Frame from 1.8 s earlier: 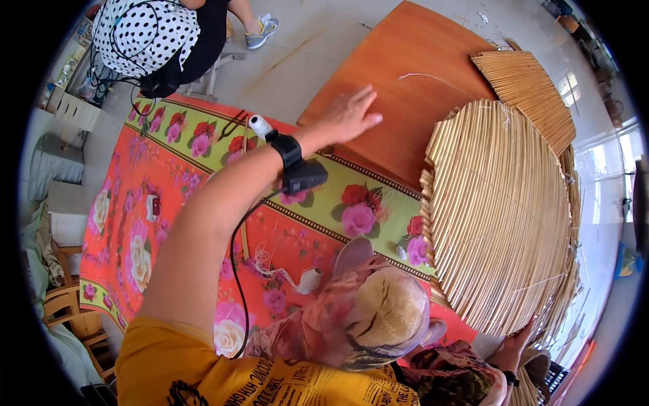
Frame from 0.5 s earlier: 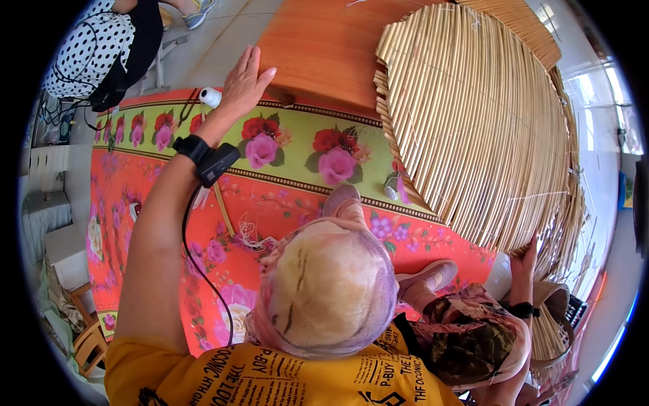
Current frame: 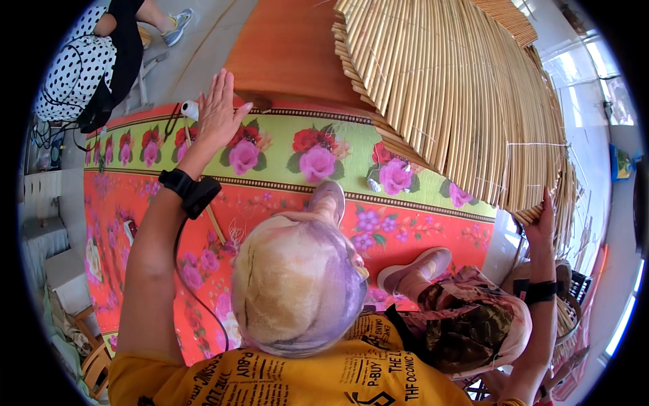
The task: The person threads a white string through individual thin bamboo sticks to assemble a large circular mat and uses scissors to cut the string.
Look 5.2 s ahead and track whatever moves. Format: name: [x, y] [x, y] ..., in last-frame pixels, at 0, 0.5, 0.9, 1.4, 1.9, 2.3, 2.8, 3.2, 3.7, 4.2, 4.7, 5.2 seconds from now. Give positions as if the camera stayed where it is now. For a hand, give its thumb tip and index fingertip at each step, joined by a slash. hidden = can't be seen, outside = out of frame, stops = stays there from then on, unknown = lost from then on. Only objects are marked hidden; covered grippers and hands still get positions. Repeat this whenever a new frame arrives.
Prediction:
round bamboo stick mat: [464, 96] [480, 66] [471, 67] [459, 87] [440, 66] stops
left hand: [246, 104]/[229, 73] [252, 108]/[231, 77] [272, 126]/[252, 90] [268, 190]/[258, 172] [242, 176]/[229, 161] [242, 178]/[228, 163] [242, 179]/[229, 164] [273, 126]/[269, 107] [273, 105]/[280, 87] [293, 88]/[304, 69] [277, 48]/[272, 32] [245, 36]/[232, 29]
right hand: [548, 185]/[546, 216] [589, 171]/[578, 166] [578, 179]/[565, 172] [516, 193]/[502, 195] [532, 102]/[532, 108] [260, 45]/[258, 25] [263, 54]/[269, 31] [260, 55]/[268, 31] [259, 57]/[266, 32] [260, 27]/[260, 13] stops

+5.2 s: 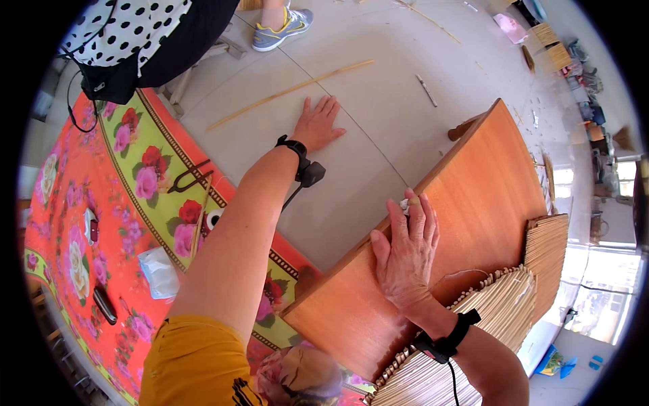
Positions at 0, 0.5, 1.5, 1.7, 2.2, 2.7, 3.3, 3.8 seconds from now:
left hand: [341, 130]/[334, 103] [319, 189]/[309, 159] [256, 299]/[248, 273] [256, 296]/[249, 273] [190, 314]/[185, 308] [188, 318]/[182, 314] [235, 325]/[231, 322] [210, 356]/[216, 355]
right hand: [377, 235]/[395, 205] [383, 227]/[399, 200] [416, 275]/[428, 237] outside/[406, 390] outside outside outside outside

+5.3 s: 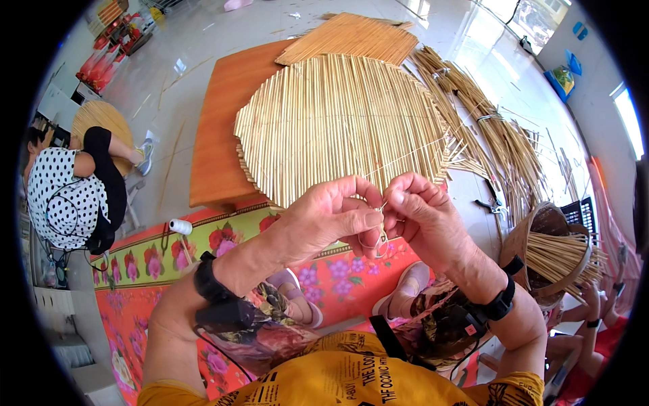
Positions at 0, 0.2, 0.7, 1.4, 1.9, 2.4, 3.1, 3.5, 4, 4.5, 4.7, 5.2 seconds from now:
short scrap of white string: [379, 242] [376, 232] [379, 215] [379, 218] [380, 220] [381, 220] [380, 220] [382, 213] [388, 205] [424, 344] [382, 275] [195, 243]
left hand: [377, 214]/[377, 209] [372, 213]/[375, 216] [373, 205]/[379, 211] [373, 207]/[385, 215] [376, 210]/[384, 218] [377, 208]/[385, 216] [381, 210]/[383, 217] [377, 205]/[380, 210] [387, 199]/[390, 205] [421, 310]/[420, 309] [402, 241]/[399, 248] [180, 220]/[188, 224]
right hand: [400, 190]/[393, 195] [412, 179]/[403, 184] unknown

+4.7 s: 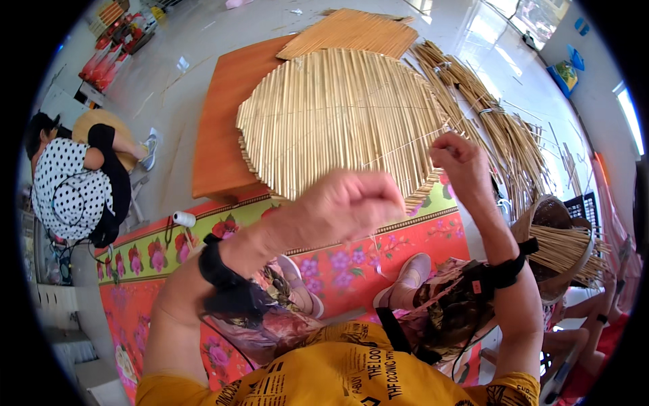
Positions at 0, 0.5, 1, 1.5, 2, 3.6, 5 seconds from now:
short scrap of white string: [377, 256] [195, 227] hidden hidden hidden hidden hidden
long white string: hidden hidden [245, 312] [245, 312] [253, 316] [371, 207] [459, 181]
left hand: [397, 220]/[395, 228] [180, 204]/[188, 208] [195, 285]/[199, 288] [212, 319]/[212, 317] [250, 307]/[249, 305] [374, 168]/[366, 165] [404, 198]/[405, 202]
right hand: [435, 151]/[436, 152] [426, 140]/[423, 142] [384, 156]/[383, 158] [369, 173]/[368, 176] [373, 187]/[373, 190] [388, 277]/[389, 272] [508, 143]/[506, 140]

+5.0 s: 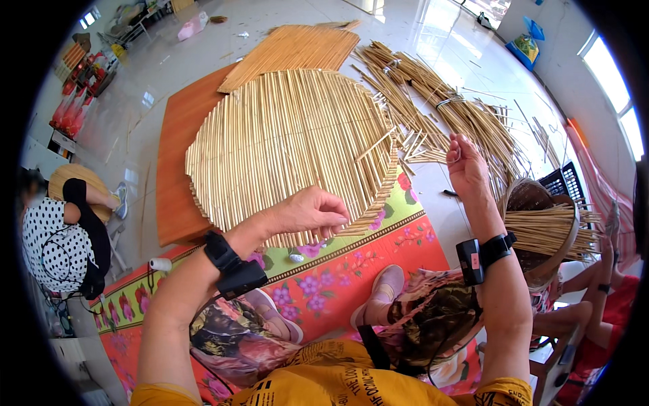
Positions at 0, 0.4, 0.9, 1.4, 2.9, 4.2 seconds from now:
long white string: [406, 193] [390, 191] [370, 188] [350, 186] [399, 264] [254, 210]
left hand: [344, 224]/[348, 226] [314, 218]/[315, 215] [312, 190]/[312, 183] [313, 202]/[314, 203] [362, 314]/[377, 306] [175, 151]/[176, 153]
right hand: [461, 138]/[458, 134] [496, 177]/[497, 178] [441, 148]/[440, 145] [398, 162]/[397, 163] [395, 223]/[392, 221] [384, 350]/[384, 346]

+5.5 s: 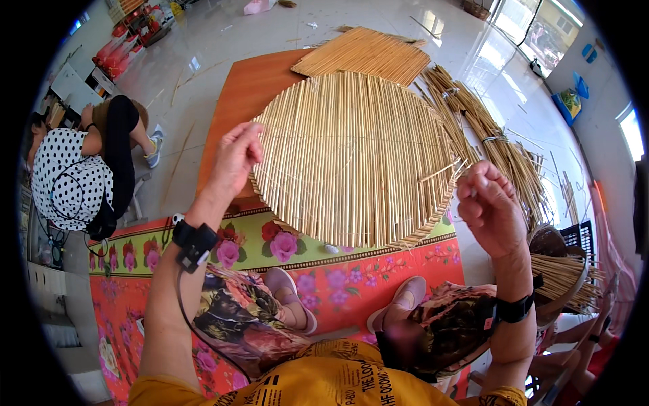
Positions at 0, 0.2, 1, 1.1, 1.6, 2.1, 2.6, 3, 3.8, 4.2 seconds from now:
long white string: [304, 178] [251, 157] [325, 186] [325, 186] [310, 195] [392, 227] [358, 192] [346, 193] [352, 174] [353, 169]
left hand: [256, 128]/[262, 131] [231, 128]/[234, 129] [333, 143]/[336, 152] [312, 140]/[315, 149] [285, 147]/[284, 155] [412, 201]/[417, 175] [336, 153]/[337, 164] [315, 171]/[313, 161] [368, 209]/[374, 211] [363, 201]/[363, 211]
right hand: [483, 176]/[480, 181] [515, 174]/[510, 175] [501, 171]/[497, 179] [505, 173]/[501, 182] [509, 177]/[504, 182] [463, 168]/[458, 176] [460, 168]/[456, 177] [439, 163]/[435, 172] [381, 212]/[375, 226] [380, 217]/[372, 223]

